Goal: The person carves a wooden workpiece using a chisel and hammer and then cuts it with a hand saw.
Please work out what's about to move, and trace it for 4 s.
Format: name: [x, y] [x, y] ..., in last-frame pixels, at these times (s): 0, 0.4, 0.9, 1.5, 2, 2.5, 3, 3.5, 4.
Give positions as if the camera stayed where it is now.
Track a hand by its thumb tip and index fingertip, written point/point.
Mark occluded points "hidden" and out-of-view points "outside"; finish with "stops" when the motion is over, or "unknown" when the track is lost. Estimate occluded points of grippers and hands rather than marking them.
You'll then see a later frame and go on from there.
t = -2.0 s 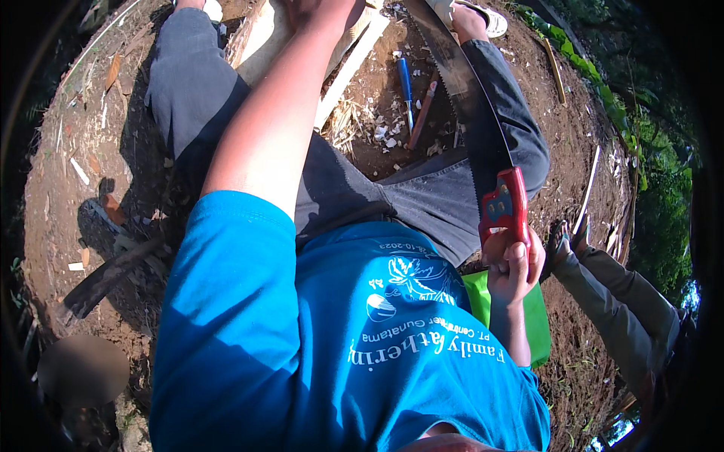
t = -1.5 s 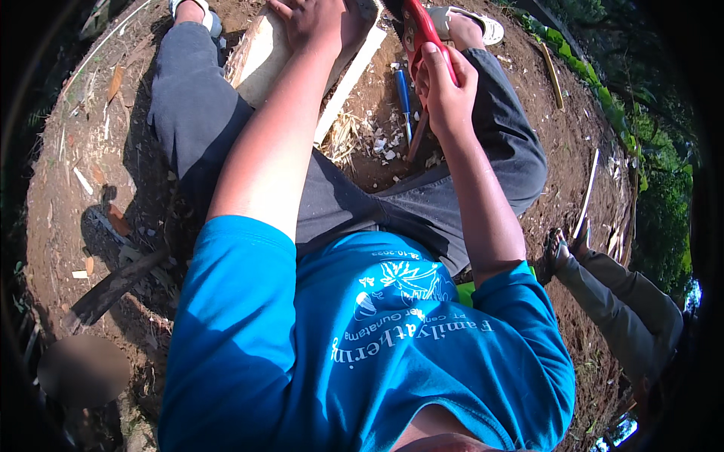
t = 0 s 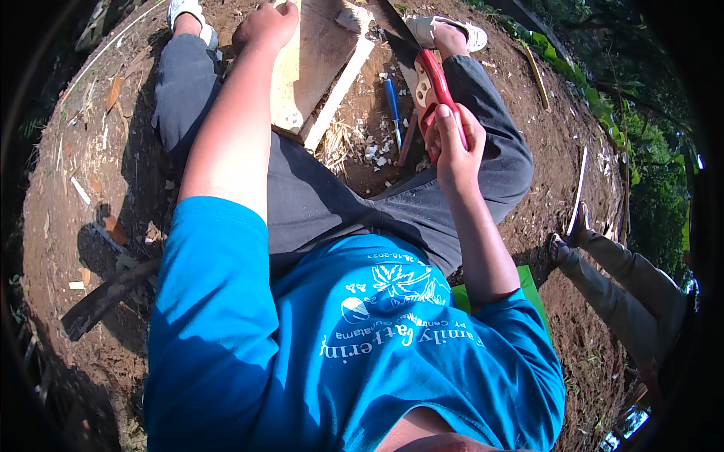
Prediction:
hand saw with red handle: [421, 62] [408, 53] [432, 103] [398, 25] [416, 72] [415, 75] [392, 24] [382, 0] [380, 17]
wooden frame with nailed board: [313, 66] [312, 66] [308, 67] [316, 70] [320, 69] [315, 71] [314, 66] [277, 63] [275, 59]
left hand: [290, 3]/[270, 15] [290, 4]/[272, 17] outside/[261, 10] outside/[286, 11] outside/[282, 13] outside/[279, 7] outside/[274, 9] outside/[258, 11] outside/[256, 7]
right hand: [440, 104]/[436, 127] [427, 93]/[423, 114] [450, 157]/[439, 162] [407, 53]/[401, 68] [430, 118]/[423, 135] [431, 123]/[422, 134] [398, 65]/[396, 84] [372, 40]/[373, 55] [362, 60]/[363, 69]

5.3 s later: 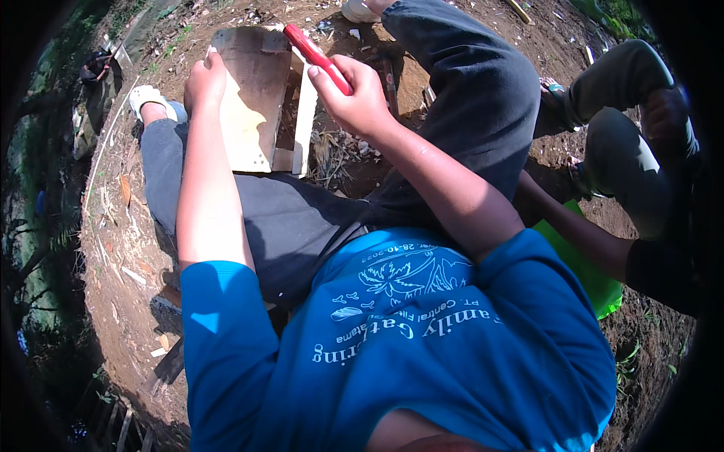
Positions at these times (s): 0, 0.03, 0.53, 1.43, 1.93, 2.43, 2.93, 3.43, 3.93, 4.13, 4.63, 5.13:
hand saw with red handle: [291, 32] [293, 30] [334, 58] [306, 20] [305, 23] [319, 40] [334, 47] [349, 61] [366, 68] [308, 12] [311, 12] [330, 34]
wooden frame with nailed board: [260, 99] [262, 98] [273, 93] [272, 95] [272, 94] [266, 96] [271, 96] [270, 94] [268, 92] [271, 87] [273, 86] [269, 82]
left hand: [214, 51]/[205, 67] [213, 53]/[205, 69] [218, 46]/[211, 66] [215, 33]/[224, 56] [219, 36]/[224, 49] [218, 26]/[225, 47] [223, 26]/[230, 49] [225, 27]/[223, 55] [216, 20]/[229, 56] [220, 16]/[233, 53] [219, 11]/[243, 48] [215, 40]/[214, 57]
right hand: [311, 74]/[326, 88] [311, 71]/[325, 85] [366, 102]/[366, 112] [322, 37]/[329, 54] [338, 55]/[343, 71] [352, 75]/[357, 92] [368, 79]/[371, 98] [378, 97]/[379, 112] [393, 104]/[391, 117] [336, 44]/[345, 60] [334, 47]/[341, 60] [362, 83]/[371, 98]

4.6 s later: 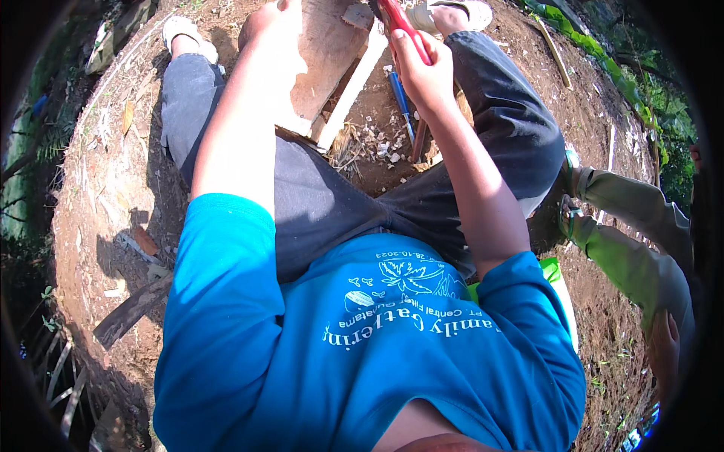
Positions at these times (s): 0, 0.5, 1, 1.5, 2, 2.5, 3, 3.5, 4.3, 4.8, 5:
hand saw with red handle: [387, 7] [395, 34] [386, 91] [382, 74] [477, 29] [429, 48] [420, 50] [414, 52] stops
wooden frame with nailed board: [320, 63] [309, 57] [288, 82] [276, 83] [285, 83] stops
left hand: outside/[304, 16] outside/[264, 15] [269, 10]/[259, 27] [251, 15]/[239, 32] [329, 23]/outside [340, 37]/[344, 22] [342, 35]/[343, 21] [342, 28]/[345, 19] [345, 37]/[340, 23] [346, 34]/[347, 22] [348, 35]/[345, 23]
right hand: [396, 48]/[397, 62] [409, 91]/[412, 107] [387, 163]/[395, 166] [391, 141]/[391, 148] [480, 75]/[466, 89] [442, 89]/[435, 104] [432, 93]/[428, 108] [431, 92]/[425, 104] [430, 94]/[428, 112] [427, 96]/[419, 107] [430, 95]/[421, 105]

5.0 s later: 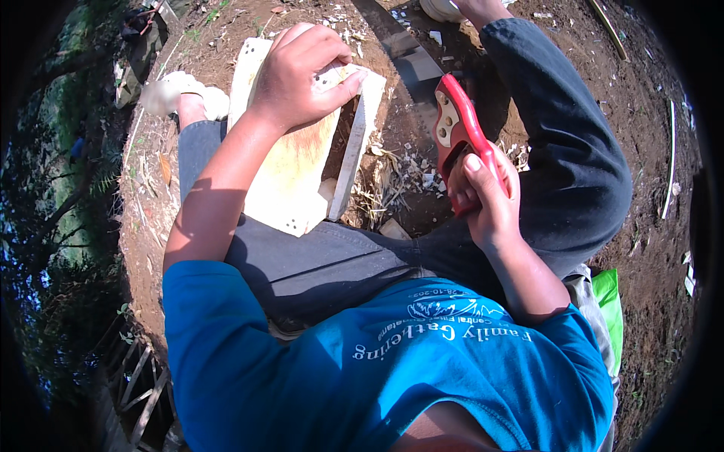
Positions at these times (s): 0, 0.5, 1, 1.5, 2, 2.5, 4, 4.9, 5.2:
hand saw with red handle: [434, 87] [385, 108] [382, 123] [361, 134] [381, 143] [384, 160] [357, 68] [435, 161] [324, 44]
wooden frame with nailed board: [303, 136] [296, 137] [300, 132] [283, 134] [271, 126] [299, 125] [313, 111] [311, 118] [310, 111]
left hand: [353, 73]/[343, 59] [307, 80]/[264, 42] [279, 53]/[241, 38] [258, 47]/[244, 45] [244, 45]/[230, 41] [253, 30]/[248, 59] [239, 27]/[249, 54] stops
right hand: [467, 158]/[459, 163] [412, 223]/[420, 215] [402, 227]/[414, 228] [371, 237]/[392, 228] [369, 231]/[389, 226] [412, 248]/[417, 246] [401, 142]/[411, 159] [451, 224]/[448, 227] [374, 112]/[387, 129]

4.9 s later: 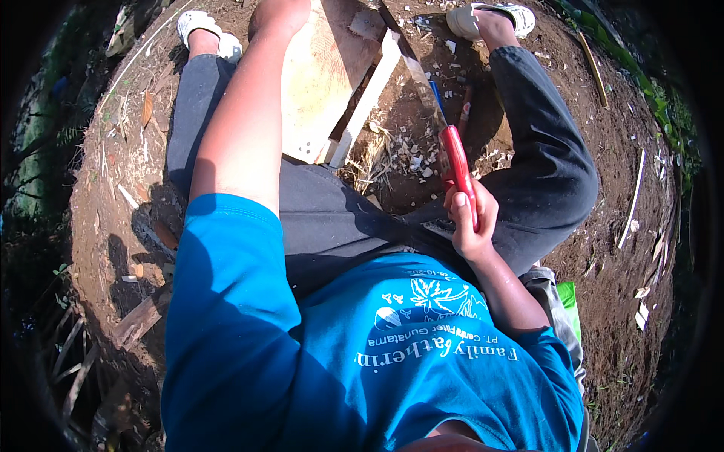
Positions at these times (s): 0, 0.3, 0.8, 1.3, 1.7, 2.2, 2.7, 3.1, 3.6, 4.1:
hand saw with red handle: [447, 128] [389, 8] [386, 3] [410, 39] [519, 31] [497, 38] [482, 41] stops
left hand: outside/[294, 8] outside/[288, 9] outside/[290, 14] outside/[286, 9] outside [360, 2]/outside outside [386, 8]/[383, 11] [388, 62]/[391, 24] [392, 110]/[428, 66]
right hand: [454, 183]/[446, 191] [410, 71]/[412, 93] [411, 61]/[413, 84] [432, 103]/[434, 127] [554, 91]/[541, 109] [524, 87]/[515, 105] [509, 89]/[503, 108] [512, 88]/[507, 111] [514, 85]/[507, 102] [513, 84]/[506, 102]

